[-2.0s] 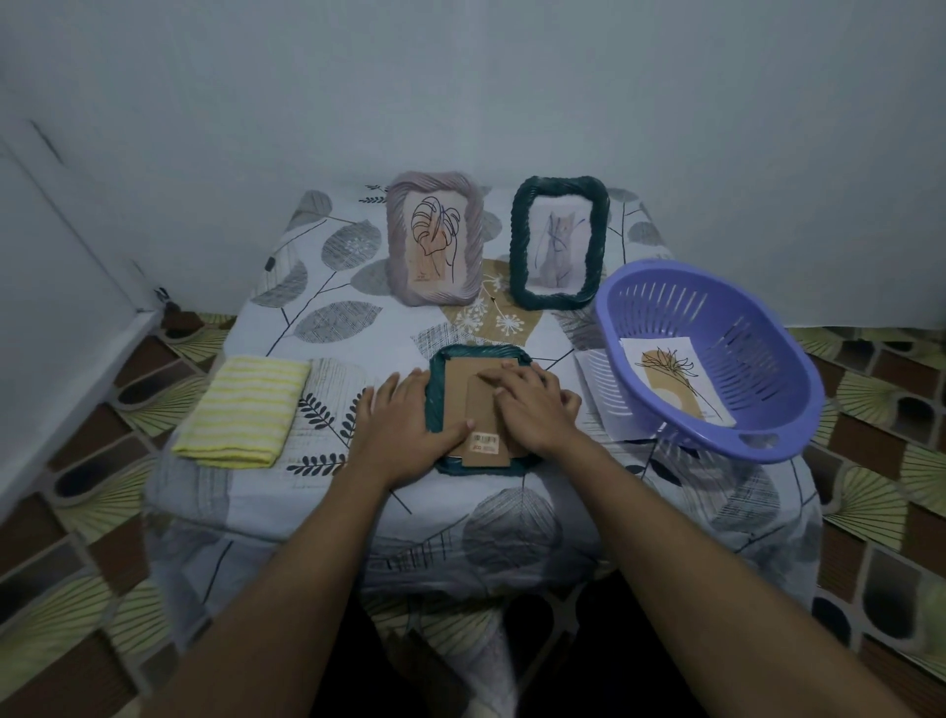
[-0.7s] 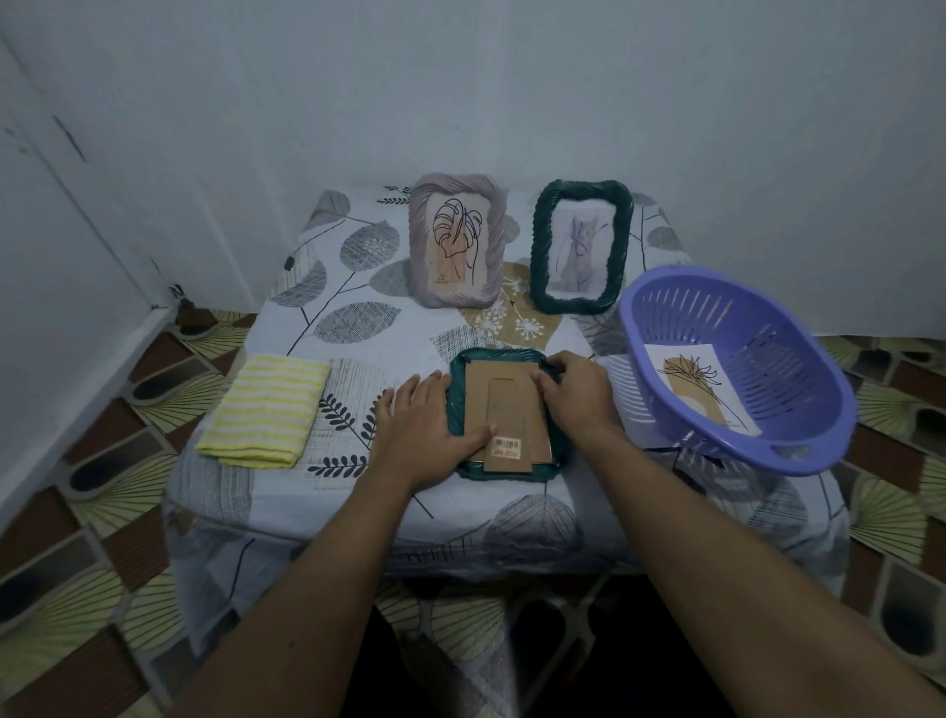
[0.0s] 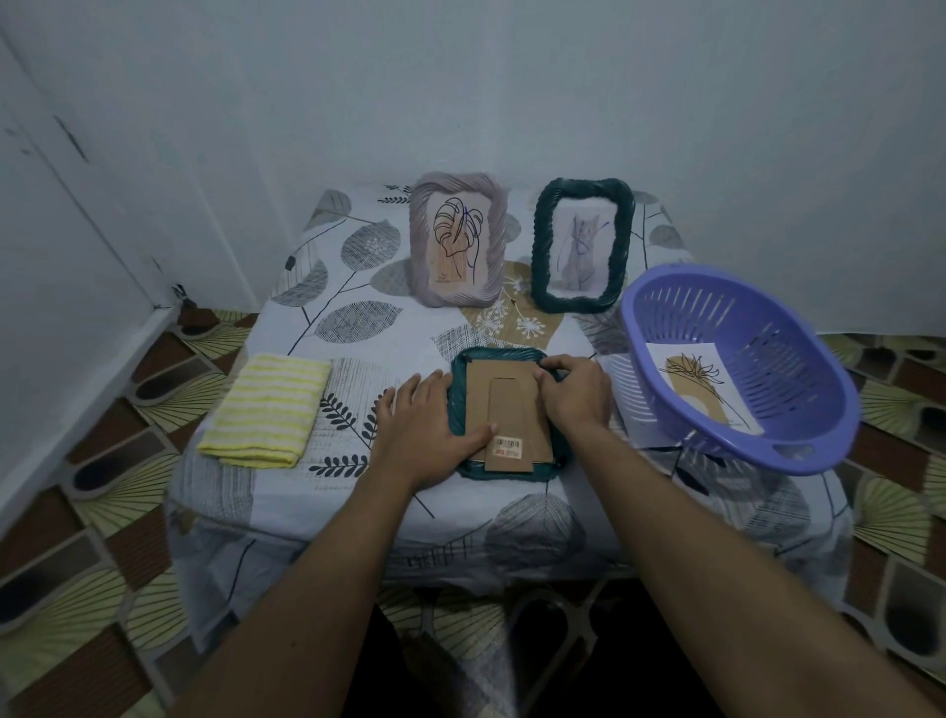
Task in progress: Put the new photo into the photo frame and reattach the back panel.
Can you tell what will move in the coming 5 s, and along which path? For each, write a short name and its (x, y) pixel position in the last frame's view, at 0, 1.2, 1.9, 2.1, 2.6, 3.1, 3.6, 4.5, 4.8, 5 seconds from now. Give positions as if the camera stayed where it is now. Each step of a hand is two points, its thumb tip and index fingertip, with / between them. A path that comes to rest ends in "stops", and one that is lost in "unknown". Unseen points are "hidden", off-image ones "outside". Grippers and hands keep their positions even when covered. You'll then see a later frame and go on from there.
left hand: (494, 421)/(448, 370) (477, 441)/(479, 426) (479, 459)/(478, 447) (477, 449)/(474, 444) (474, 407)/(444, 376) (498, 424)/(448, 378) stops
right hand: (538, 366)/(542, 361) (523, 409)/(520, 383) (523, 411)/(520, 385) (523, 411)/(520, 386) (523, 411)/(520, 385) (525, 414)/(519, 386) (544, 456)/(559, 448) (553, 456)/(541, 455) (549, 455)/(543, 457) (565, 432)/(546, 436)

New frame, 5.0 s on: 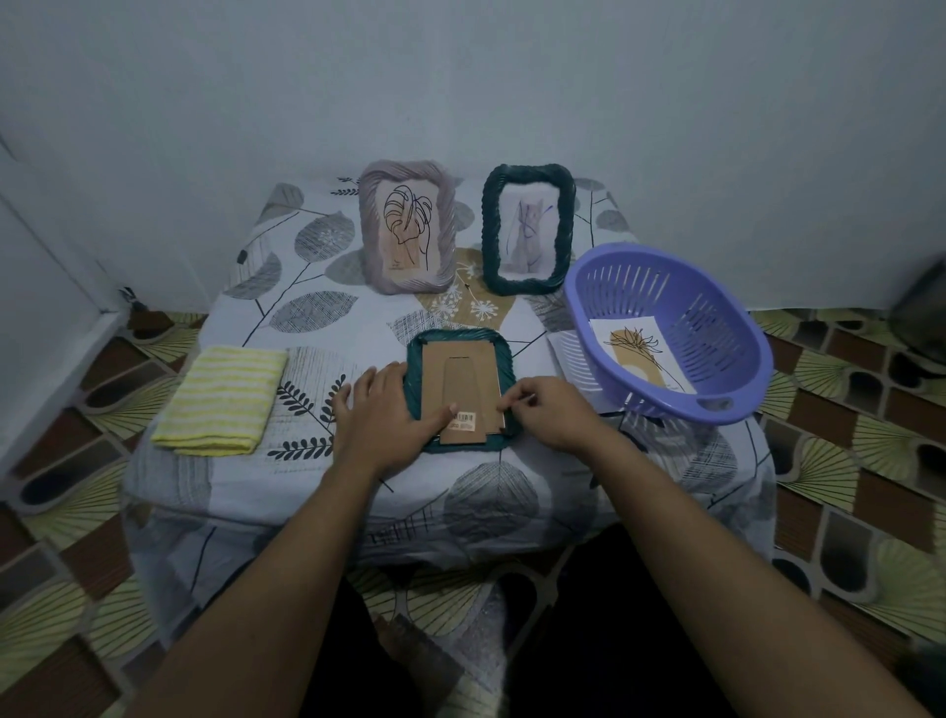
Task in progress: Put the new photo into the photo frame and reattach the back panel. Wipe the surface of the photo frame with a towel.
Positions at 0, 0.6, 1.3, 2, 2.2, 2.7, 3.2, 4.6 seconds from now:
dark green photo frame: (460, 391) (457, 388) (383, 367) (457, 398) (434, 392) (370, 380) (365, 408) (322, 434)
yellow striped towel: (222, 400) (222, 400) (222, 400) (222, 400) (222, 400) (228, 390) (242, 393) (298, 370)
left hand: (452, 400)/(404, 361) (432, 385)/(408, 370) (370, 325)/(373, 307) (409, 401)/(401, 372) (382, 403)/(387, 375) (222, 407)/(183, 398) (221, 418)/(211, 408) (286, 304)/(274, 280)
right hand: (516, 404)/(499, 409) (474, 391)/(472, 369) (408, 383)/(402, 356) (502, 353)/(457, 368) (478, 353)/(436, 365) (427, 349)/(400, 351) (424, 373)/(430, 370) (338, 324)/(348, 308)

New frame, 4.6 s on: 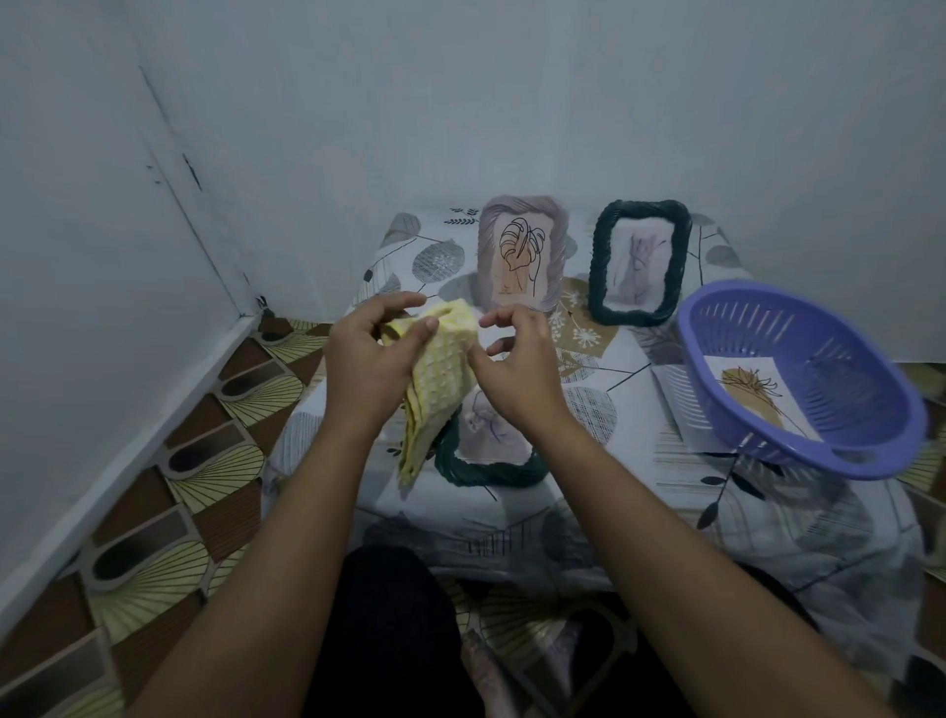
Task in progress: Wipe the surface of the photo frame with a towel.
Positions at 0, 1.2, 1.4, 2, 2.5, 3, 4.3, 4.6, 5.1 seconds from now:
dark green photo frame: (491, 426) (491, 426) (491, 426) (491, 426) (491, 426) (499, 425) (569, 376) (565, 374) (578, 374)
yellow striped towel: (433, 378) (435, 392) (435, 393) (430, 432) (404, 420) (405, 429) (466, 426) (488, 404) (498, 405)
left hand: (433, 319)/(425, 298) (418, 328)/(424, 306) (409, 331)/(423, 326) (465, 349)/(431, 356) (346, 304)/(372, 323) (459, 371)/(461, 387) (548, 332)/(535, 330) (573, 369)/(583, 339) (580, 394)/(587, 372)
right hand: (469, 340)/(479, 326) (463, 346)/(465, 356) (471, 331)/(474, 340) (481, 316)/(478, 341) (519, 359)/(510, 343) (540, 416)/(542, 409) (598, 353)/(573, 339) (603, 345)/(560, 342) (609, 349)/(578, 351)

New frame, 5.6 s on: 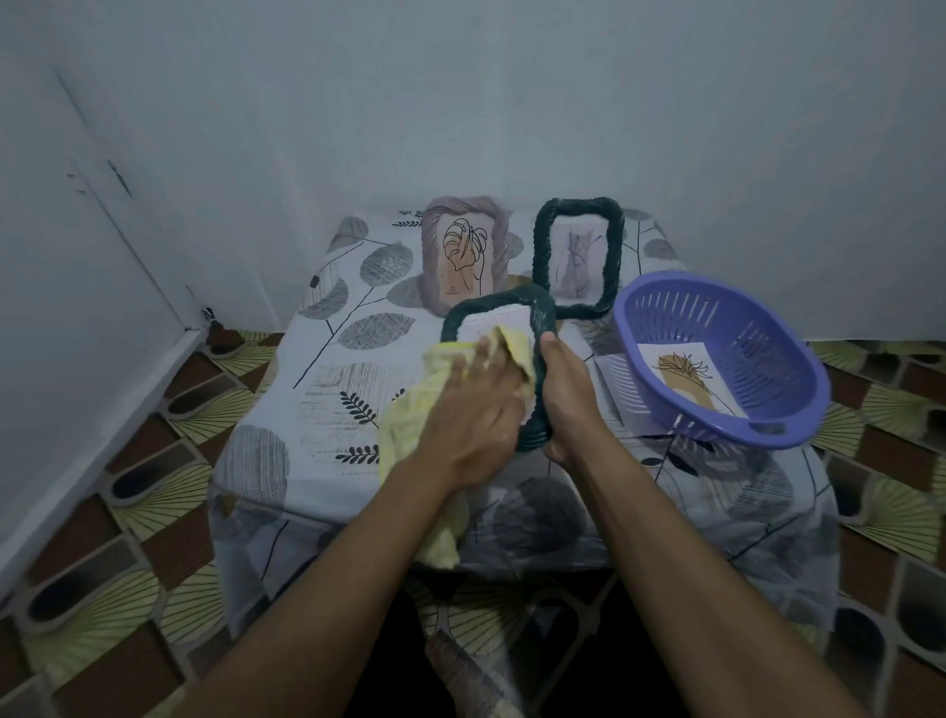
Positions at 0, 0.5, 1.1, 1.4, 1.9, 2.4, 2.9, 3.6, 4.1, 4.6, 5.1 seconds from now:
dark green photo frame: (497, 369) (486, 390) (486, 382) (510, 356) (489, 381) (473, 394) (484, 390) (493, 394) (491, 395) (512, 376) (536, 362)
yellow striped towel: (440, 422) (425, 424) (421, 418) (468, 437) (438, 418) (433, 424) (456, 438) (451, 449) (440, 450) (454, 440) (493, 456)
left hand: (518, 390)/(523, 345) (466, 343)/(447, 304) (462, 328)/(442, 286) (529, 411)/(544, 365) (506, 340)/(492, 296) (498, 354)/(504, 311) (516, 398)/(512, 334) (476, 324)/(434, 282) (480, 324)/(433, 281) (481, 346)/(447, 287) (531, 410)/(511, 340)
right hand: (544, 337)/(511, 341) (515, 353)/(493, 351) (522, 345)/(491, 350) (558, 328)/(524, 334) (533, 345)/(501, 349) (515, 358)/(483, 362) (535, 350)/(499, 353) (529, 352)/(495, 355) (532, 360)/(498, 360) (563, 340)/(525, 340) (586, 326)/(547, 327)

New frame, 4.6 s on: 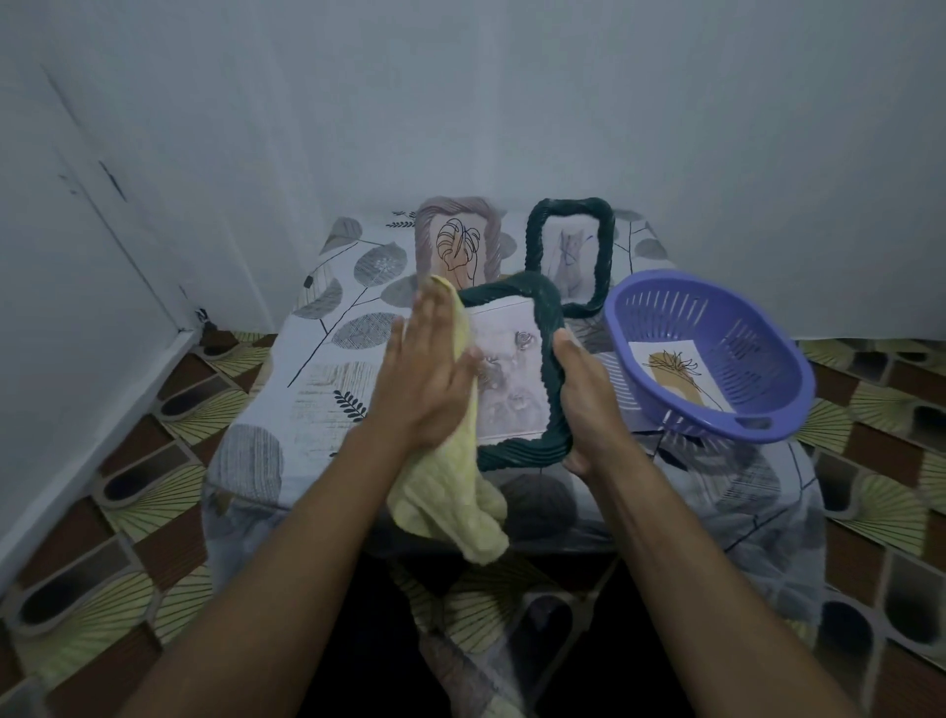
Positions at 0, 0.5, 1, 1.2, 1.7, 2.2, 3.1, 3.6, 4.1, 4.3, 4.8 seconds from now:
dark green photo frame: (503, 372) (525, 358) (505, 405) (498, 381) (506, 354) (497, 387) (483, 378) (475, 384) (497, 377) (493, 387) (507, 354)
yellow striped towel: (446, 437) (485, 451) (424, 464) (453, 462) (471, 448) (453, 443) (483, 442) (466, 445) (446, 439) (448, 431) (498, 452)
left hand: (473, 344)/(439, 285) (523, 406)/(502, 337) (451, 301)/(457, 329) (411, 300)/(420, 340) (487, 376)/(451, 319) (468, 323)/(409, 288) (542, 385)/(528, 310) (489, 302)/(471, 298) (462, 368)/(432, 304) (468, 350)/(438, 299) (436, 319)/(433, 350)
right hand: (554, 337)/(516, 338) (576, 323)/(538, 325) (531, 342)/(498, 355) (563, 322)/(513, 337) (584, 311)/(552, 318) (559, 324)/(523, 342) (557, 313)/(521, 335) (544, 329)/(514, 348) (567, 319)/(528, 334) (549, 316)/(513, 334) (588, 319)/(527, 330)

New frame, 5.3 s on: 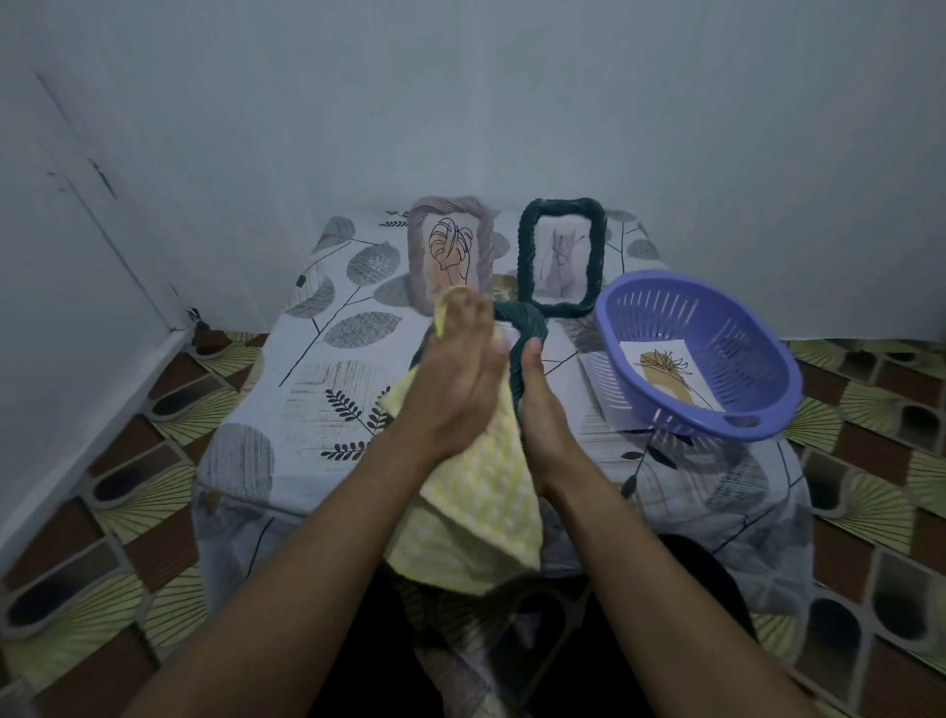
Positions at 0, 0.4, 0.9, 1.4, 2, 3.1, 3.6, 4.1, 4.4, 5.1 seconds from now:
dark green photo frame: (476, 385) (478, 390) (495, 396) (518, 366) (495, 414) (511, 397) (495, 386) (494, 392) (485, 388) (472, 380)
yellow striped towel: (470, 459) (458, 444) (465, 448) (511, 470) (465, 481) (467, 443) (473, 433) (477, 443) (510, 458) (497, 454)
left hand: (496, 335)/(483, 296) (489, 347)/(439, 289) (514, 393)/(497, 321) (537, 421)/(540, 351) (483, 332)/(472, 338) (492, 376)/(476, 315) (485, 357)/(444, 309) (457, 351)/(406, 311) (539, 407)/(540, 348) (526, 400)/(524, 337)
right hand: (523, 341)/(474, 361) (533, 347)/(487, 354) (551, 340)/(498, 349) (584, 319)/(525, 325) (527, 349)/(486, 369) (563, 333)/(527, 366) (546, 341)/(531, 373) (567, 334)/(530, 369) (561, 340)/(521, 354) (556, 331)/(514, 350)

